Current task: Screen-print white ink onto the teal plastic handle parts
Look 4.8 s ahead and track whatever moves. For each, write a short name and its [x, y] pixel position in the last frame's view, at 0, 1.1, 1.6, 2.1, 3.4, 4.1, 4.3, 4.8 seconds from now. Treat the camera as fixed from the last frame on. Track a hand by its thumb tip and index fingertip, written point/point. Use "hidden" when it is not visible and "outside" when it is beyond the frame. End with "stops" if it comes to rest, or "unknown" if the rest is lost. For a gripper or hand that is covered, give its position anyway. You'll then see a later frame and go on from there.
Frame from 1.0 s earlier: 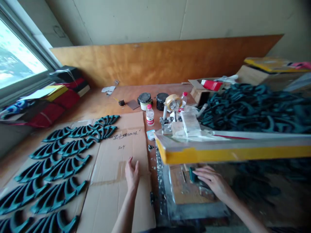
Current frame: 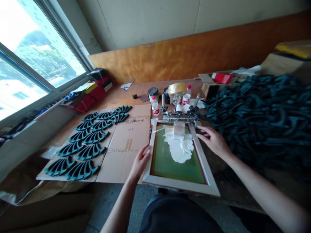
screen-printing frame with yellow tape: [177, 155] [178, 156] [189, 106] [172, 109] [176, 154] [176, 154] [176, 154] [187, 109]
small ink squeegee: [179, 130] [177, 136] hidden hidden [177, 133] [180, 161] [180, 144] hidden
teal plastic handle: hidden hidden [181, 152] [148, 157] [137, 159] stops
left hand: [149, 150]/[149, 146] [152, 153]/[149, 148] [140, 112]/[148, 114] [152, 156]/[155, 164] [154, 155]/[150, 149] [153, 156]/[151, 151] [153, 156]/[150, 149] [139, 113]/[147, 114]
right hand: [198, 135]/[196, 128] [178, 141]/[174, 133] [186, 151]/[191, 152] [204, 152]/[198, 151] [185, 135]/[185, 125] [187, 158]/[179, 158] [181, 149]/[176, 144] [191, 146]/[194, 146]

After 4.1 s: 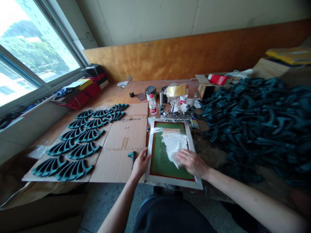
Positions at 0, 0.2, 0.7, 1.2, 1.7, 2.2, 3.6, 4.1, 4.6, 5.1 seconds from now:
screen-printing frame with yellow tape: [173, 152] [173, 153] [186, 106] [183, 104] [183, 104] [187, 111] [174, 153] [187, 106] [173, 106] [173, 106]
small ink squeegee: [177, 159] [178, 142] hidden hidden hidden hidden [176, 130] hidden hidden hidden
teal plastic handle: hidden hidden [179, 151] [146, 159] [128, 160] hidden [128, 160] stops
teal plastic handle: hidden hidden hidden hidden [202, 148] [178, 151] hidden [178, 151] [131, 159] [125, 162]
left hand: [150, 155]/[148, 149] [150, 154]/[147, 148] [137, 109]/[145, 112] [147, 155]/[150, 159] [131, 155]/[130, 164] [133, 110]/[147, 114] [148, 151]/[146, 146] [136, 107]/[144, 108] [135, 159]/[136, 163] [130, 156]/[128, 165]
right hand: [184, 156]/[176, 156] [178, 147]/[173, 142] [187, 144]/[190, 144] [187, 160]/[182, 159] [211, 155]/[204, 148] [186, 154]/[180, 148] [177, 130]/[175, 119] [184, 150]/[187, 150] [203, 162]/[199, 158] [208, 158]/[207, 154]

